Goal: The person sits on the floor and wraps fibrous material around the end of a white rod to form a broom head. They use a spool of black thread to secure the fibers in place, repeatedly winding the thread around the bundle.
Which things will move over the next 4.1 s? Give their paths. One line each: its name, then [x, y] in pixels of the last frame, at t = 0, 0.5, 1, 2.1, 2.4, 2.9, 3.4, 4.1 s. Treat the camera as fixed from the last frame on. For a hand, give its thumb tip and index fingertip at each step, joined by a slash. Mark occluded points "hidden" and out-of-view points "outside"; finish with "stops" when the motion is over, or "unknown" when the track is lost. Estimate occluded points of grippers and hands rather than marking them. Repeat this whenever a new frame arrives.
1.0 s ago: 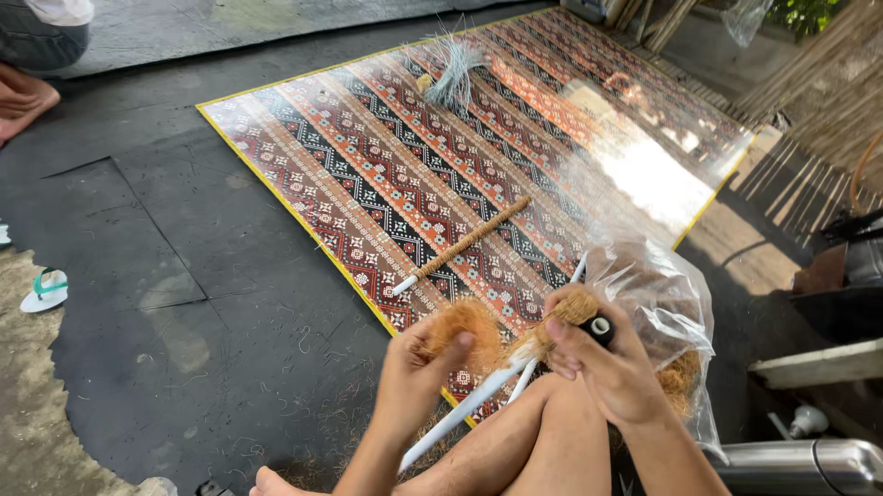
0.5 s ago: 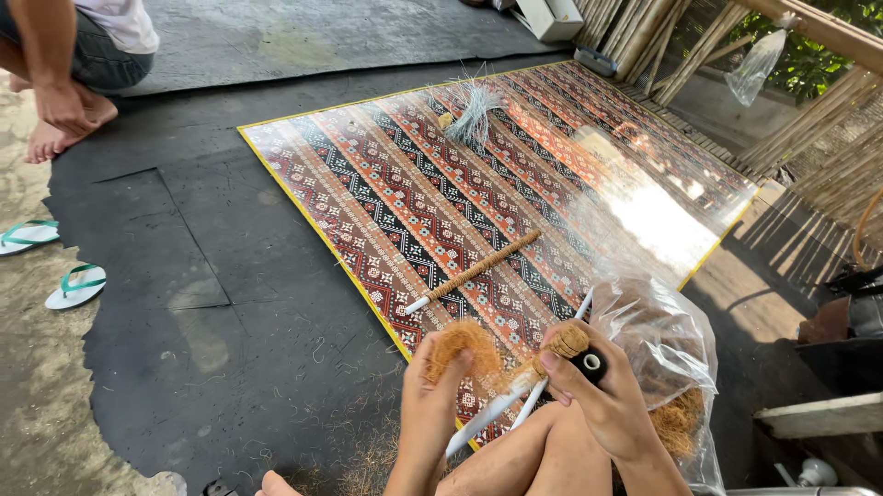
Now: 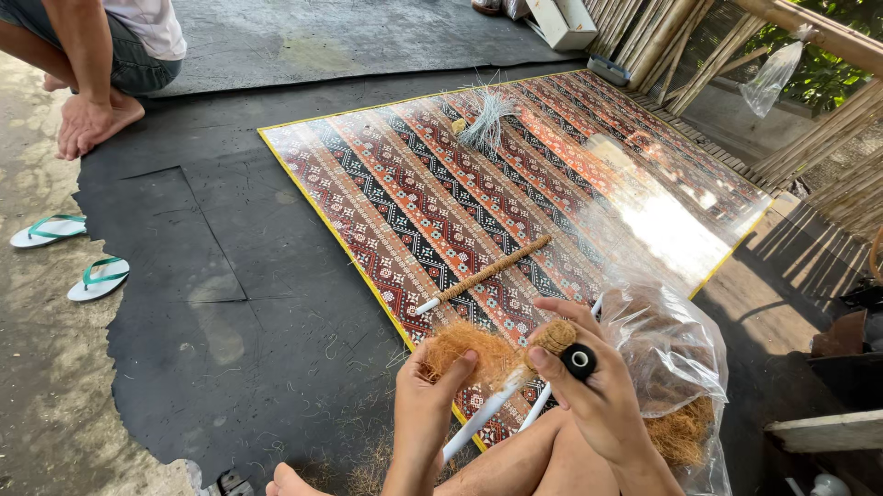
white rod with fiber-wrapped end: [513, 382] [498, 383] [514, 366] [514, 365] [516, 364] [527, 347] [549, 350] [541, 362]
black thread spool: [577, 361] [560, 354] [570, 349] [570, 353] [574, 352] [577, 341] [590, 351] [584, 372]
tuft of brown coconut fiber: [469, 353] [474, 346] [488, 342] [493, 343] [487, 349] [490, 339] [518, 348] [491, 362]
left hand: [471, 355]/[466, 342] [496, 356]/[505, 339] [499, 334]/[509, 335] [495, 328]/[515, 311] [470, 322]/[495, 326] [487, 328]/[479, 297] [504, 347]/[519, 331] [525, 353]/[540, 349]
right hand: [538, 351]/[536, 356] [517, 348]/[510, 342] [525, 342]/[525, 334] [525, 349]/[522, 332] [527, 346]/[523, 333] [535, 335]/[531, 325] [549, 341]/[549, 334] [536, 362]/[539, 334]

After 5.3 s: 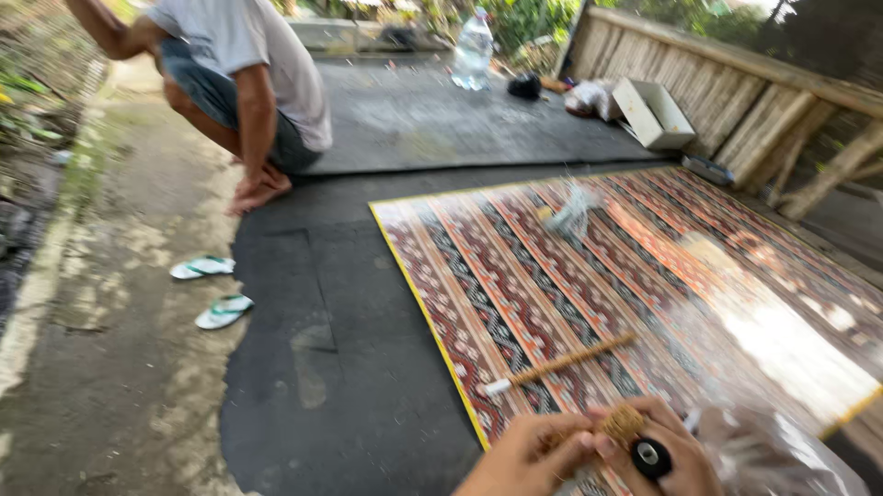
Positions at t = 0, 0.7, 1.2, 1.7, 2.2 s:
tuft of brown coconut fiber: [566, 448] [593, 472] [580, 444] stops
left hand: [580, 434]/[596, 431] [606, 453]/[618, 438] [593, 450]/[605, 427] [581, 451]/[601, 446] [579, 451]/[594, 448]

